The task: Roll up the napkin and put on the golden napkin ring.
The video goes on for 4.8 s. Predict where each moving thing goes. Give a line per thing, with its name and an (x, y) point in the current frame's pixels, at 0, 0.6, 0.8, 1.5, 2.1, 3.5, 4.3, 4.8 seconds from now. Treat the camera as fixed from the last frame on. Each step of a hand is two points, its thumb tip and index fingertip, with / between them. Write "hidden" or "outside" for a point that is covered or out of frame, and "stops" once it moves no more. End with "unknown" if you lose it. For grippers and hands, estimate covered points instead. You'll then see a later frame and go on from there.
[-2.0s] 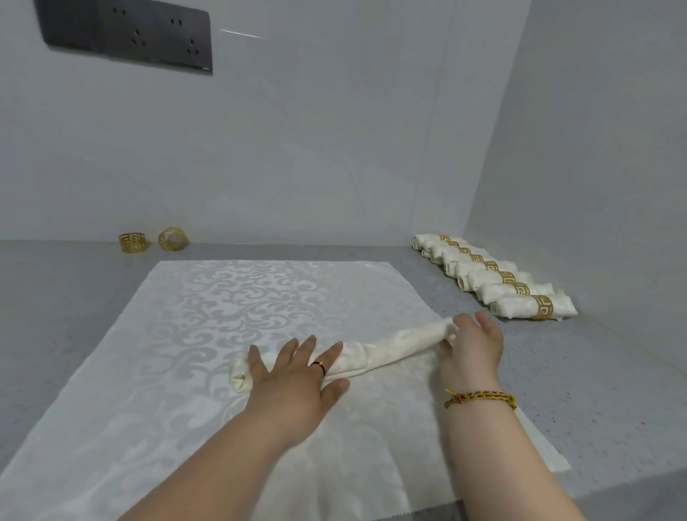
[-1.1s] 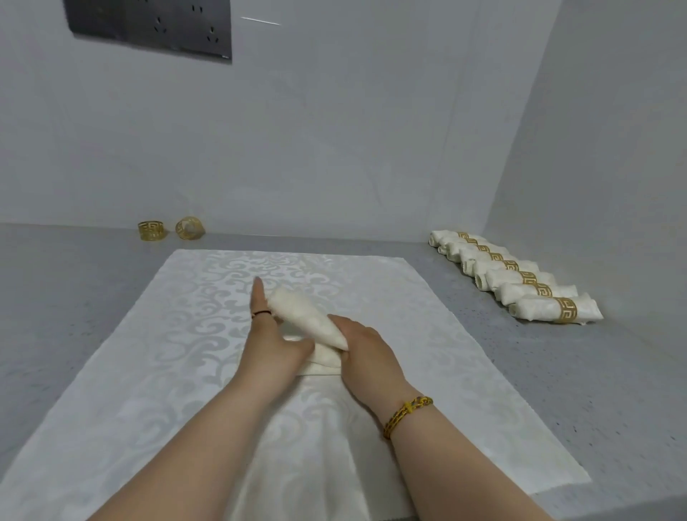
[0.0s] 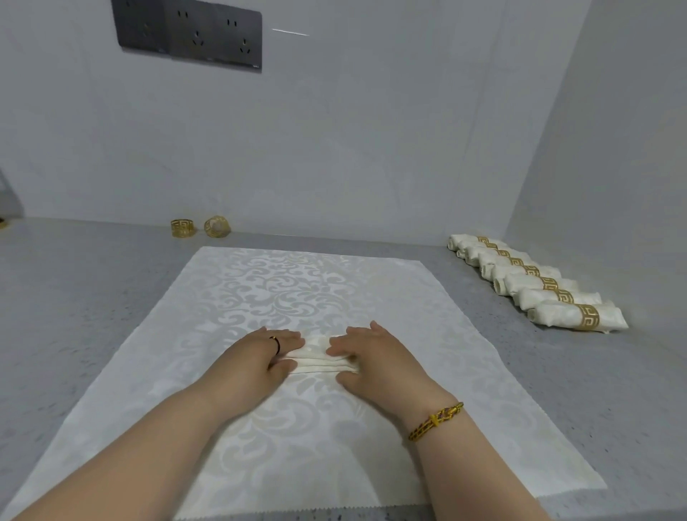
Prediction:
cream cloth napkin: (315, 356) (316, 349) (322, 349) (323, 360) (212, 330) (122, 301) (141, 322) (209, 309)
golden napkin ring: (217, 227) (217, 227) (217, 227) (217, 227) (217, 227) (211, 226) (295, 312) (308, 309)
left hand: (296, 346)/(309, 317) (309, 351)/(309, 310) (300, 344)/(302, 330) (342, 367)/(322, 322) (255, 295)/(221, 305) (137, 262)/(140, 269) (172, 277)/(171, 291) (241, 260)/(227, 282)
right hand: (333, 362)/(318, 335) (360, 341)/(336, 330) (361, 342)/(338, 326) (338, 350)/(338, 340) (330, 335)/(330, 336) (224, 227)/(224, 223) (303, 295)/(306, 301) (302, 310)/(306, 288)

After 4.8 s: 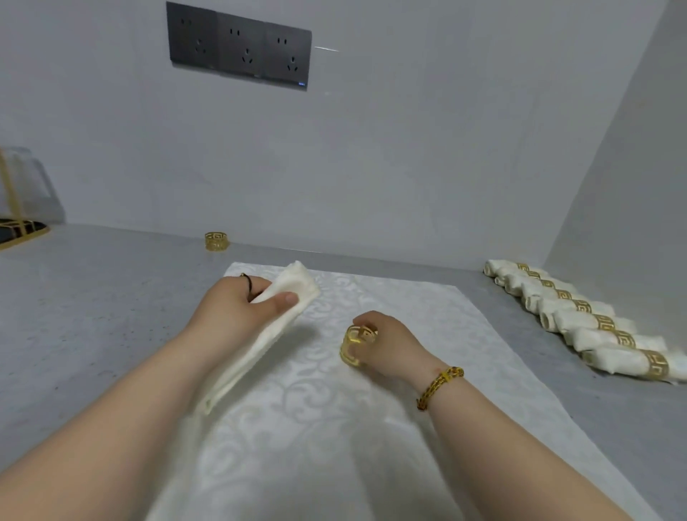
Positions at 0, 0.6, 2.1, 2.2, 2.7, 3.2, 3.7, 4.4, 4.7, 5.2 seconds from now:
cream cloth napkin: (258, 342) (326, 377) (361, 363) (357, 358) (353, 351) (373, 366) (371, 369) (379, 365) (479, 360) (664, 385)
golden napkin ring: (357, 345) (393, 331) (389, 357) (385, 350) (361, 351) (380, 365) (384, 368) (389, 367) (496, 364) (678, 387)
left hand: (293, 291)/(276, 312) (358, 332)/(354, 348) (404, 368)/(394, 322) (407, 365)/(392, 326) (381, 360)/(365, 329) (395, 393)/(379, 328) (351, 365)/(351, 354) (358, 360)/(356, 342) (470, 377)/(461, 336) (654, 392)/(626, 361)
right hand: (347, 343)/(350, 317) (386, 335)/(383, 314) (379, 368)/(385, 365) (380, 363)/(387, 362) (407, 343)/(413, 345) (400, 338)/(399, 355) (392, 371)/(398, 324) (411, 379)/(409, 340) (516, 374)/(514, 335) outside

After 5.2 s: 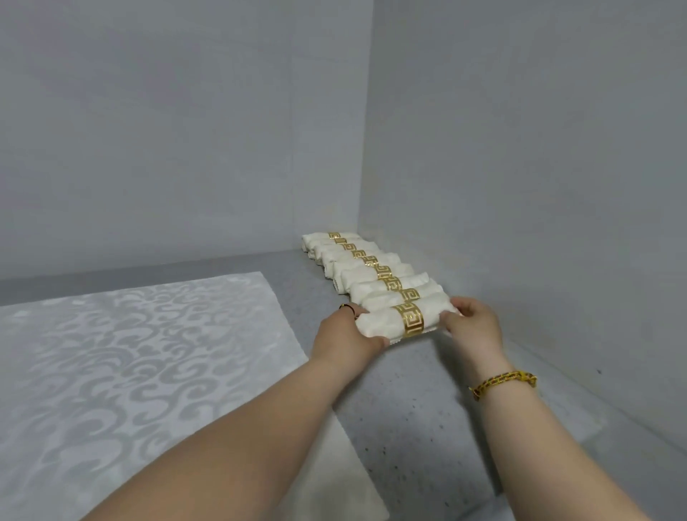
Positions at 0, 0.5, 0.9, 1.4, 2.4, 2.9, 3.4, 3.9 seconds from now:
cream cloth napkin: (408, 318) (426, 317) (426, 319) stops
golden napkin ring: (410, 318) (430, 316) (433, 316) (426, 321) stops
cream cloth napkin: (118, 381) (118, 381) (118, 381) (118, 381) (144, 364) (151, 364) (148, 369) (143, 374)
left hand: (387, 330)/(371, 306) (412, 326)/(389, 302) (374, 374)/(363, 349) outside/(132, 465) outside outside outside outside
right hand: (442, 313)/(443, 299) (439, 328)/(440, 295) (448, 329)/(445, 295) (257, 425)/(252, 390) outside outside (180, 519)/(177, 519) outside

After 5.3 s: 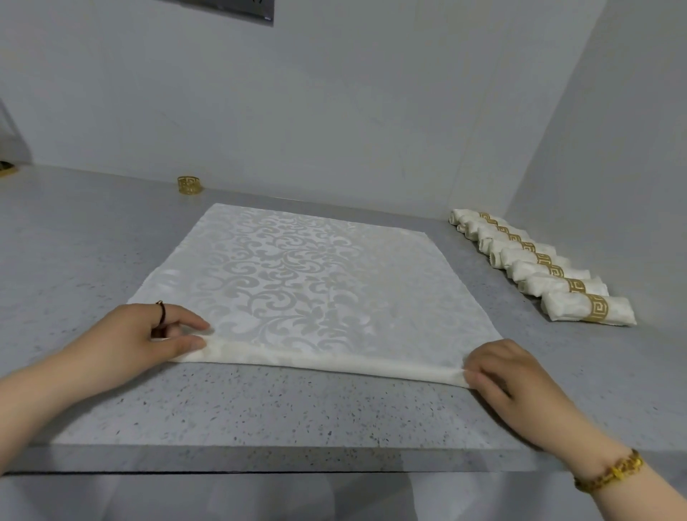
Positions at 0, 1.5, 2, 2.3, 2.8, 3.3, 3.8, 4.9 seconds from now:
left hand: (203, 341)/(216, 337) (222, 315)/(187, 326) (220, 349)/(239, 347) (237, 308)/(244, 307) (231, 309)/(247, 308) (242, 305)/(241, 314) (217, 339)/(221, 339) (225, 333)/(215, 319)
right hand: (453, 358)/(457, 377) (445, 336)/(472, 359) (444, 349)/(438, 345) (446, 341)/(444, 346) (438, 329)/(431, 334) (440, 335)/(435, 341) (438, 338)/(450, 347) (424, 336)/(432, 337)

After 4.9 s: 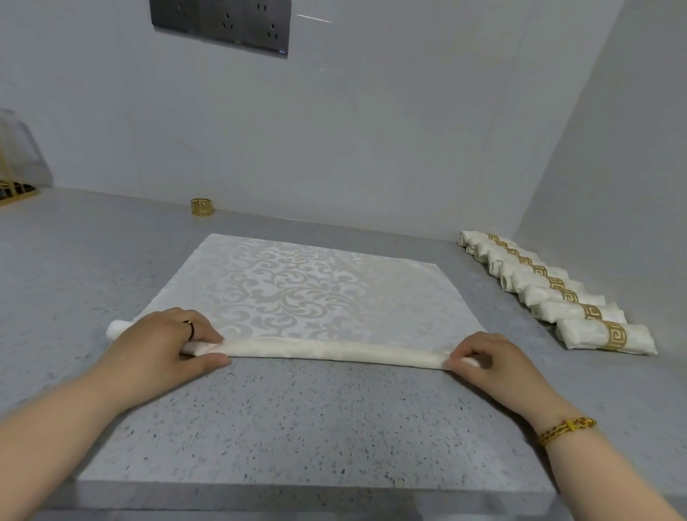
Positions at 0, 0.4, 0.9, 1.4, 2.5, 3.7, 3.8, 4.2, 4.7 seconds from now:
cream cloth napkin: (317, 306) (316, 311) (316, 310) (316, 311) (317, 311) (309, 333) (310, 334) (313, 329) (308, 340)
left hand: (237, 362)/(227, 348) (224, 329)/(217, 343) (242, 360)/(230, 349) (234, 326)/(224, 331) (226, 325)/(240, 324) (241, 352)/(231, 365) (238, 339)/(222, 358) (247, 340)/(243, 345) (244, 359)/(222, 372)
right hand: (438, 365)/(446, 366) (452, 353)/(455, 363) (442, 365)/(444, 367) (444, 351)/(447, 356) (448, 345)/(435, 346) (447, 369)/(448, 373) (446, 358)/(448, 371) (439, 346)/(428, 349) (439, 363)/(440, 368)

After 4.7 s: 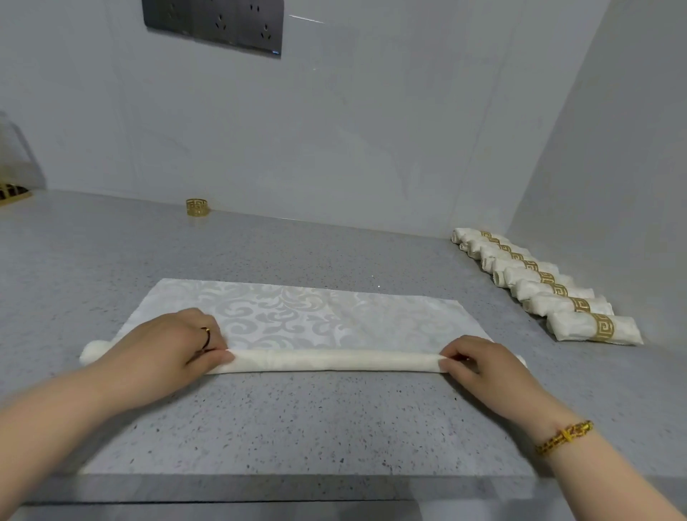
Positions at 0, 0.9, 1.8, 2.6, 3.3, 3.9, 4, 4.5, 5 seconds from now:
left hand: (244, 354)/(223, 368) (235, 336)/(233, 326) (248, 339)/(251, 316) (242, 336)/(247, 323) (247, 342)/(244, 348) (254, 317)/(266, 315) (252, 312)/(267, 307) (253, 315)/(254, 320) (255, 316)/(256, 308)
right hand: (434, 356)/(434, 361) (425, 346)/(424, 346) (427, 341)/(421, 333) (421, 354)/(420, 343) (419, 337)/(414, 339) (420, 337)/(409, 339) (418, 333)/(407, 326) (395, 320)/(393, 321) (263, 348)/(246, 320)

